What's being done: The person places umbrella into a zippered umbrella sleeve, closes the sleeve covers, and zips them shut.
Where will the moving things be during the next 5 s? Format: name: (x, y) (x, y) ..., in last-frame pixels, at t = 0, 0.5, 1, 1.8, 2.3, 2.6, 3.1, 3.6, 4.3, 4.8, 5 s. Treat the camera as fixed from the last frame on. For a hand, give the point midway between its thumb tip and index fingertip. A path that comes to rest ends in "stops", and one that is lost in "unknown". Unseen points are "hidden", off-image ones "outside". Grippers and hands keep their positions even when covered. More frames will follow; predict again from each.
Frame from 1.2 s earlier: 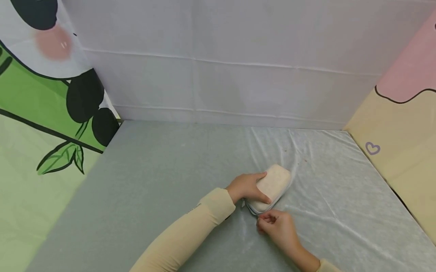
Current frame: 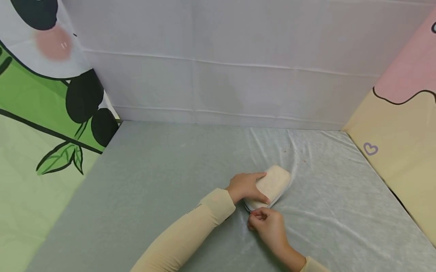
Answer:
cream zippered umbrella case: (268, 190) (271, 191) (277, 198) stops
left hand: (261, 186) (265, 185) (272, 192) stops
right hand: (245, 216) (258, 218) (275, 231) (271, 234) (264, 233) (260, 230) (255, 224) (253, 221) (252, 218) (252, 219) (257, 224)

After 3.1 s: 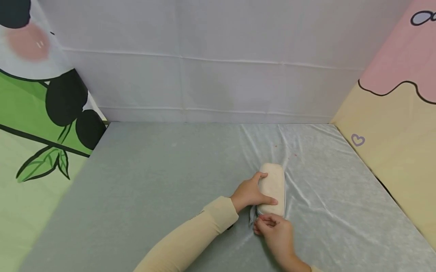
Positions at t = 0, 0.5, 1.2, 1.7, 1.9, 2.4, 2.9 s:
right hand: (250, 217) (248, 214) (247, 211) (246, 213) (252, 217) (270, 215) (278, 213)

